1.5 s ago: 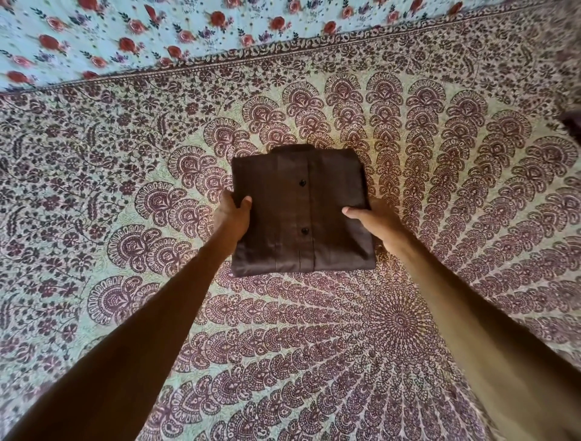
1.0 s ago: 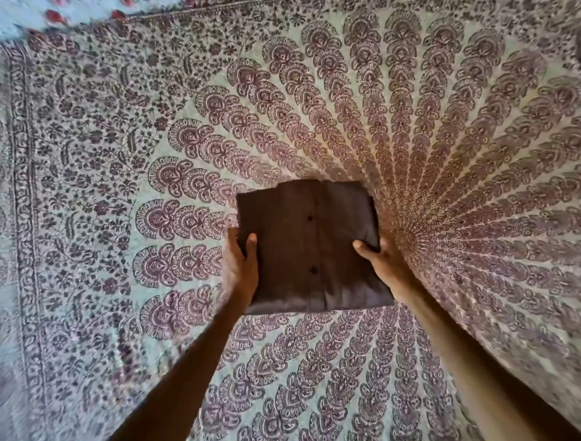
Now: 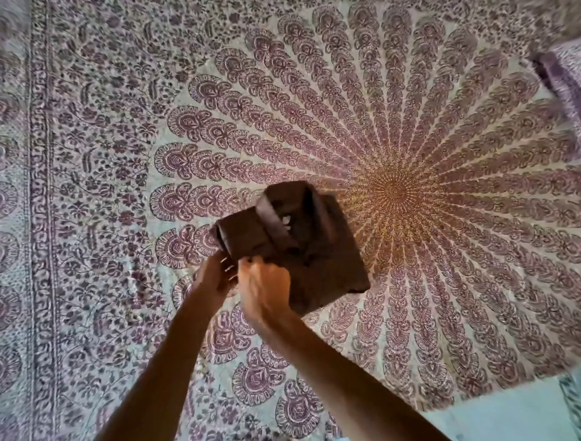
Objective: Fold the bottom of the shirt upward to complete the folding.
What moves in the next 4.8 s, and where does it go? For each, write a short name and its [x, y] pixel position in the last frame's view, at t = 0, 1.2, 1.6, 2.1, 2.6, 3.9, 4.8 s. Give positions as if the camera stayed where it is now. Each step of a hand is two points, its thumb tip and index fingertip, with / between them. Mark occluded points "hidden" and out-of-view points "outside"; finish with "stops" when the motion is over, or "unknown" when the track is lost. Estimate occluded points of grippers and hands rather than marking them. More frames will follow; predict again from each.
folded brown button-up shirt: [295, 247] [265, 252] [265, 251] [265, 248] stops
left hand: [229, 254]/[241, 256] [224, 207]/[208, 205] [230, 205]/[213, 208] [223, 198]/[219, 205] [209, 217]/[212, 228] [222, 180]/[219, 185] [202, 251]/[201, 253]
right hand: [247, 299]/[251, 290] [312, 230]/[321, 238] [307, 222]/[313, 224] [314, 220]/[311, 218] [316, 232]/[317, 232] [328, 204]/[329, 198] [319, 258]/[327, 258]

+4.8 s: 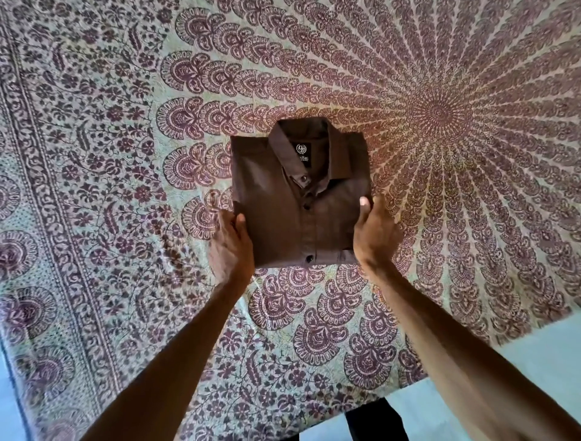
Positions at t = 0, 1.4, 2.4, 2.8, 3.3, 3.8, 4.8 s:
folded brown button-up shirt: [303, 197] [305, 197] [176, 412] [127, 431] outside stops
left hand: [235, 214]/[234, 218] [255, 175]/[243, 186] [88, 412]/[96, 408] outside/[48, 432] outside/[23, 438] [101, 420]/[96, 402] [101, 419]/[98, 423]
right hand: [366, 201]/[373, 201] [351, 171]/[356, 191] [218, 377]/[239, 352] [169, 393]/[197, 361] [162, 404]/[182, 389] outside/[124, 420] outside/[133, 416]

